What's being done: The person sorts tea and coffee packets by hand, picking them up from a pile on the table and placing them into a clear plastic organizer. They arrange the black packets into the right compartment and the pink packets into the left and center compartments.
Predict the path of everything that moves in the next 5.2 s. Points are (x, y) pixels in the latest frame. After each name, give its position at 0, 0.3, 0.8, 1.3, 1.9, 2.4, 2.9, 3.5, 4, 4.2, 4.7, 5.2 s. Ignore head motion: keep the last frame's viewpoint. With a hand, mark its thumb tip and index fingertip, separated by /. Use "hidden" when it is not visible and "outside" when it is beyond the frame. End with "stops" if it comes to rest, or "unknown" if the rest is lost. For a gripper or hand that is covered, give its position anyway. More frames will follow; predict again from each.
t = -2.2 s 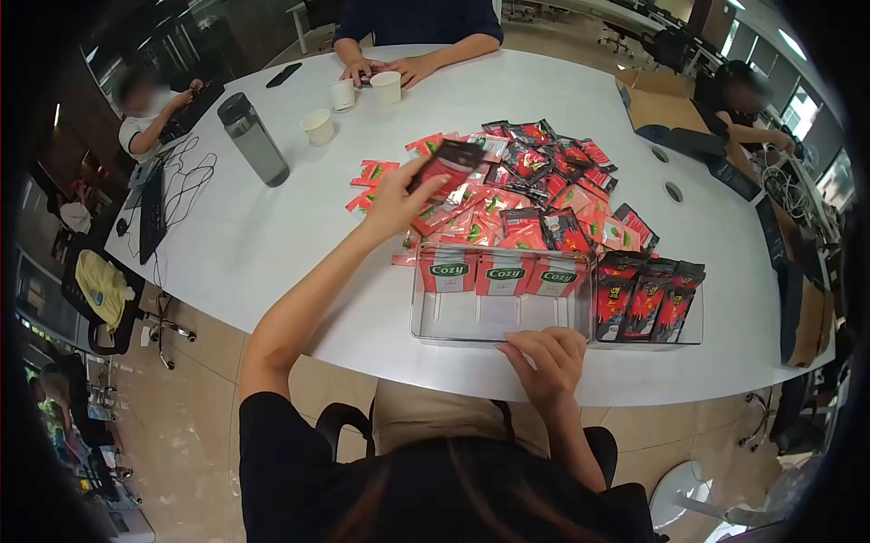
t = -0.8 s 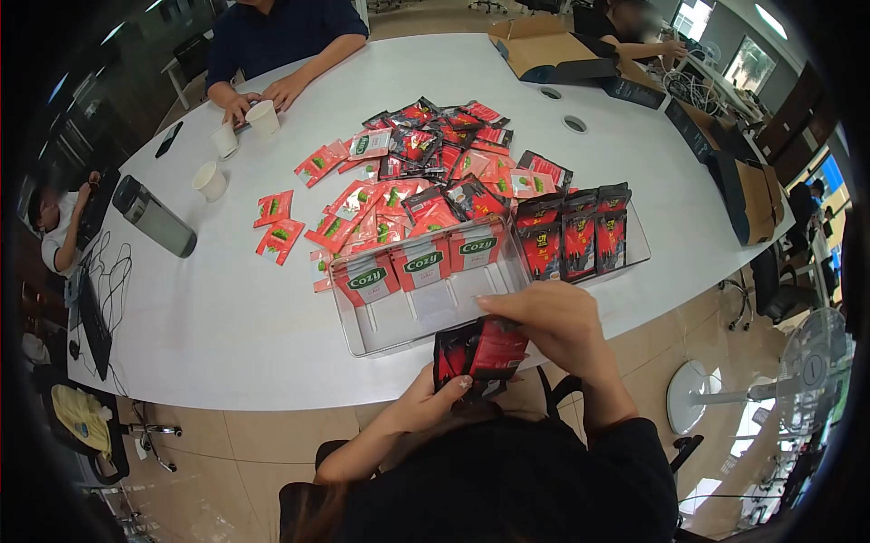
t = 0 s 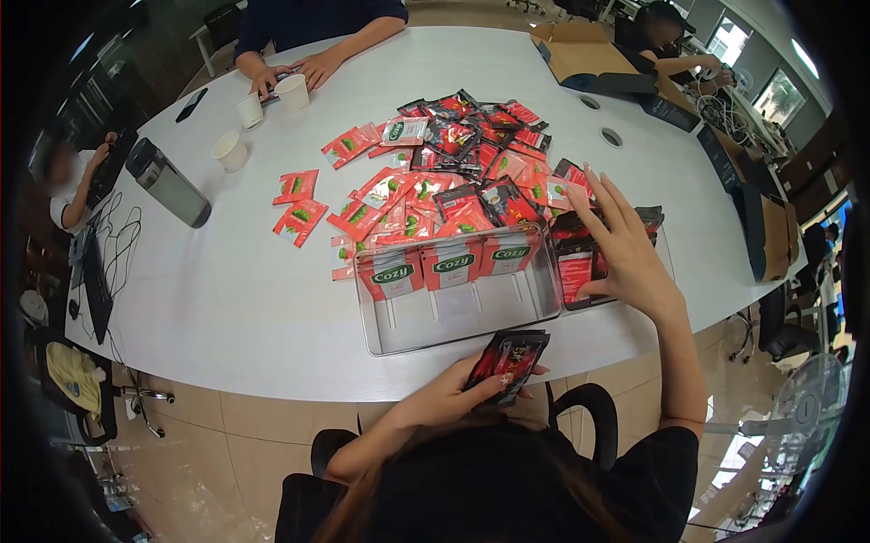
stack of black and red coffee packets: (507, 364) (507, 364) (507, 366) (507, 369) (505, 371) (509, 370) (508, 367) (503, 356) (489, 351) (492, 355) stops
black and red coffee packet: (580, 271) (579, 273) (580, 277) (606, 277) (601, 275) (581, 272) (575, 253) (576, 259) (576, 259) hidden hidden hidden
black and red coffee packet: hidden hidden hidden hidden hidden hidden hidden hidden (579, 314) (615, 260) (577, 267) (576, 268)
left hand: (508, 377)/(533, 358) (508, 377)/(531, 357) (507, 379)/(531, 360) (507, 385)/(528, 360) (507, 386)/(531, 365) (507, 388)/(531, 363) (507, 383)/(530, 358) (502, 364)/(516, 355) (503, 362)/(516, 335) (505, 366)/(522, 337) (504, 367)/(524, 341) (505, 367)/(525, 351)
right hand: (587, 291)/(572, 194) (582, 298)/(566, 197) (581, 274)/(590, 251) (637, 268)/(641, 269) (619, 272)/(621, 238) (584, 298)/(568, 197) (574, 276)/(559, 192) (569, 304)/(584, 266) (591, 311)/(603, 283) (630, 257)/(639, 243) (579, 292)/(568, 203) (573, 272)/(570, 204)

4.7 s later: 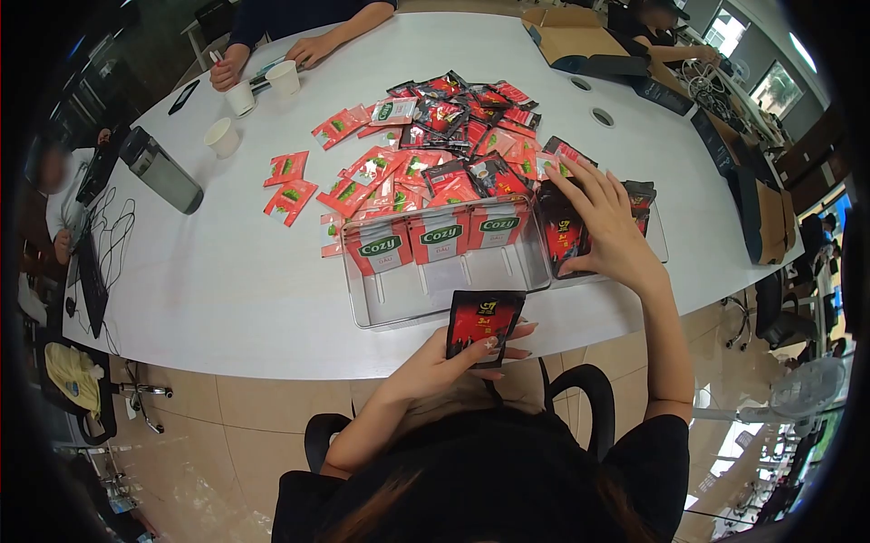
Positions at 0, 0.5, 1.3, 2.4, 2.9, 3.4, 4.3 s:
stack of black and red coffee packets: (483, 327) (486, 326) (593, 230) hidden hidden hidden hidden
left hand: (493, 338)/(514, 313) (495, 338)/(516, 322) (356, 523)/(400, 470) outside unknown
right hand: (570, 264)/(556, 171) (563, 242)/(556, 172) (616, 227)/(619, 210) (655, 290)/(683, 229) unknown

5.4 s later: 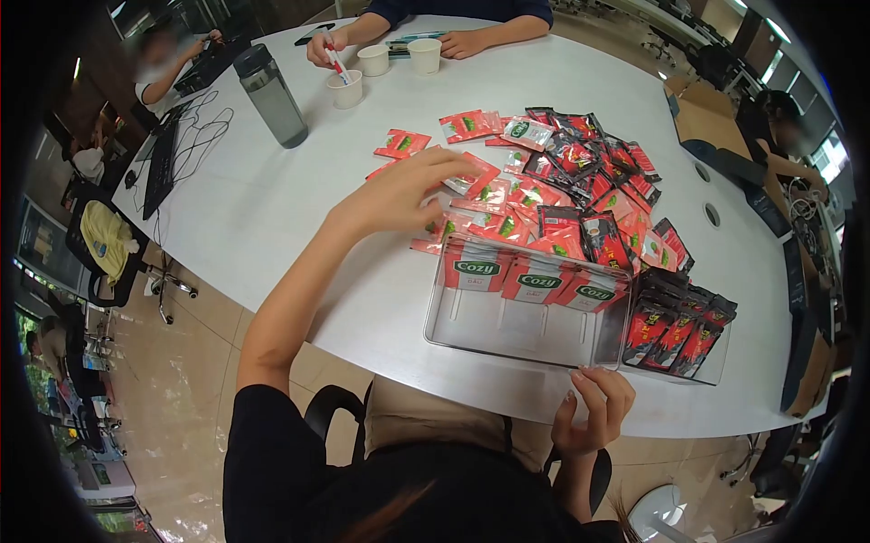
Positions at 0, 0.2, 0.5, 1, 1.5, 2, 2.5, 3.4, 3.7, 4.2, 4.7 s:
bunch of pink Cozy tea packets: hidden hidden (466, 204) (503, 171) (509, 157) (535, 136) (523, 116) (434, 435) (359, 299) (368, 295) (375, 293)
pink Cozy tea packet: hidden hidden hidden hidden hidden hidden hidden (489, 376) (545, 299) (482, 291) (473, 274)
left hand: (445, 201)/(473, 176) (428, 244)/(456, 220) (439, 215)/(471, 192) (484, 189)/(507, 170) (499, 167)/(510, 155) (527, 148)/(546, 128) (510, 119)/(510, 108) (443, 430)/(458, 442) (358, 307)/(371, 266) (369, 302)/(379, 265) (375, 305)/(384, 265)
right hand: (573, 397)/(575, 377) (573, 396)/(574, 376) (576, 395)/(575, 377) (576, 394)/(573, 377) (575, 394)/(572, 377) (575, 393)/(574, 377) (575, 395)/(576, 380) (509, 393)/(511, 322) (543, 326)/(563, 264) (484, 315)/(487, 300) (480, 287)/(475, 244)

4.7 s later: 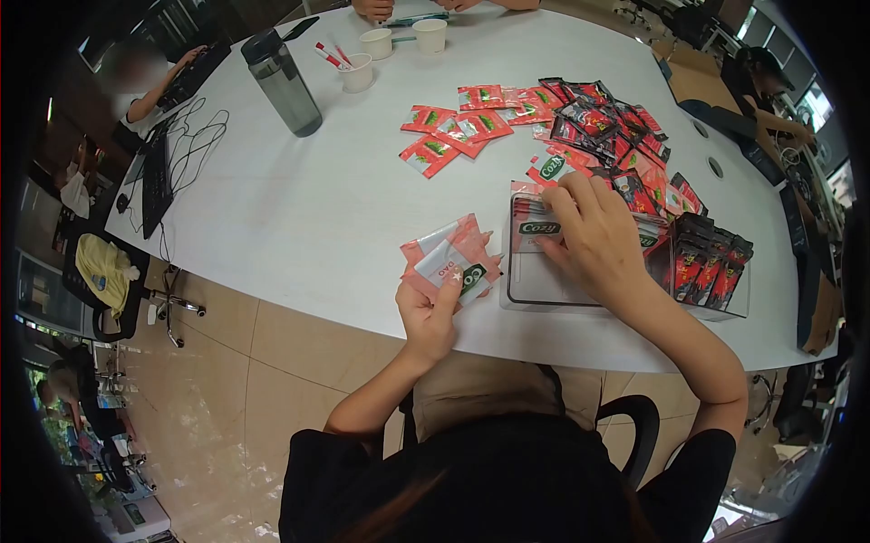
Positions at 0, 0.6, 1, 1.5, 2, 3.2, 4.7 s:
bunch of pink Cozy tea packets: (451, 261) (462, 265) (465, 285) (467, 291) (478, 287) (509, 306) (634, 245)
pink Cozy tea packet: hidden hidden (478, 277) (597, 226) (598, 245) stops
left hand: (456, 272)/(455, 232) (474, 274)/(452, 235) (485, 298)/(466, 256) (488, 294)/(481, 270) (488, 300)/(451, 266) (493, 301)/(493, 288) (532, 310)/(539, 294)
right hand: (549, 243)/(548, 200) (541, 250)/(548, 209) (516, 299)/(537, 282) (641, 240)/(644, 224) (610, 253)/(605, 237) (560, 317)/(556, 271) (641, 253)/(651, 211)

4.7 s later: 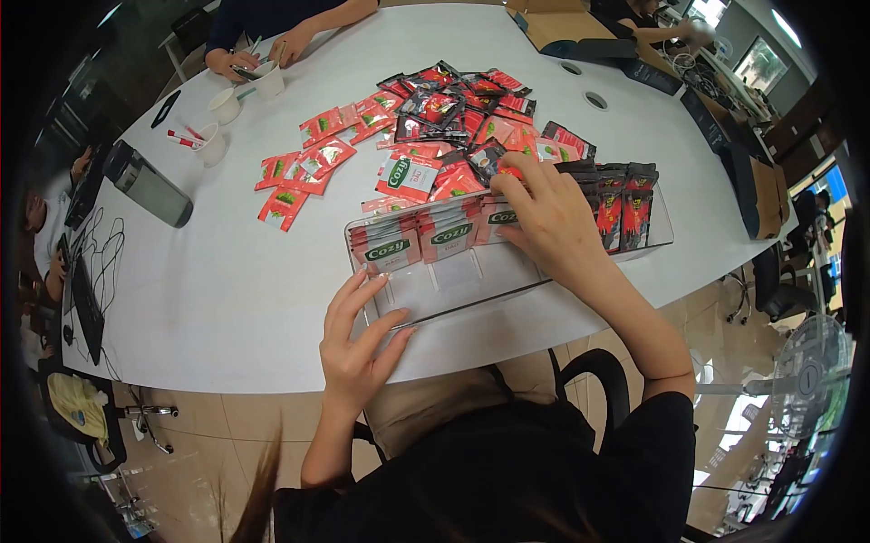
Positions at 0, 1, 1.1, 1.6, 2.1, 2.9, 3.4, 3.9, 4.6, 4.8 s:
stack of black and red coffee packets: hidden (437, 113) (440, 112) (433, 109) (374, 86) (486, 329) (475, 312) stops
black and red coffee packet: hidden hidden hidden hidden hidden (536, 309) (618, 230) (581, 223) stops
left hand: (406, 331)/(403, 315) (419, 142)/(439, 98) (428, 142)/(449, 92) (425, 122)/(447, 96) (370, 86)/(370, 89) (467, 348)/(452, 299) (457, 331)/(454, 288) (459, 334)/(460, 289) stops
right hand: (509, 229)/(497, 184) (590, 283)/(592, 269) (594, 280)/(596, 268) (597, 275)/(596, 267) (594, 271)/(594, 261) (524, 332)/(545, 284) (608, 230)/(616, 213) (589, 244)/(563, 148) (576, 245)/(547, 151) (571, 228)/(566, 163)

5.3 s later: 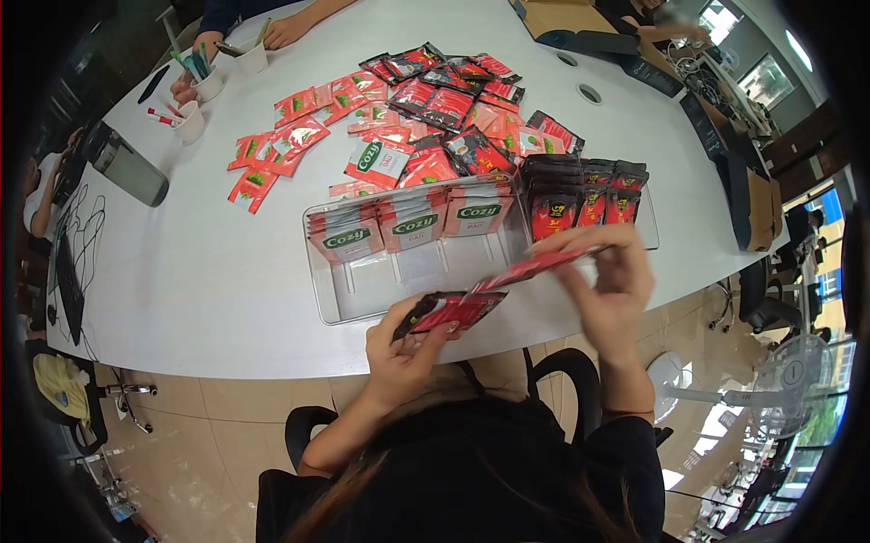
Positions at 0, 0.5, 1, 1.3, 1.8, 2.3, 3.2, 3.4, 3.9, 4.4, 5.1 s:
stack of black and red coffee packets: (449, 314) (453, 317) (453, 314) (451, 317) (450, 346) (467, 385) (552, 239) (553, 243) (547, 236) (558, 234) (636, 469)
black and red coffee packet: (537, 265) (561, 222) (550, 222) (553, 225) (549, 226) (549, 226) hidden hidden hidden hidden hidden
left hand: (447, 329)/(431, 294) (445, 332)/(434, 301) (450, 331)/(439, 299) (452, 331)/(444, 298) (467, 365)/(464, 331) (461, 384)/(432, 333) outside outside (155, 496)/(171, 495) outside unknown
right hand: (543, 268)/(565, 248) (571, 232)/(558, 178) (555, 245)/(528, 140) (555, 246)/(528, 143) (530, 274)/(531, 267) (492, 379)/(441, 361) (568, 239)/(571, 217) (559, 251)/(545, 137) (553, 249)/(534, 139) (553, 256)/(539, 145) unknown

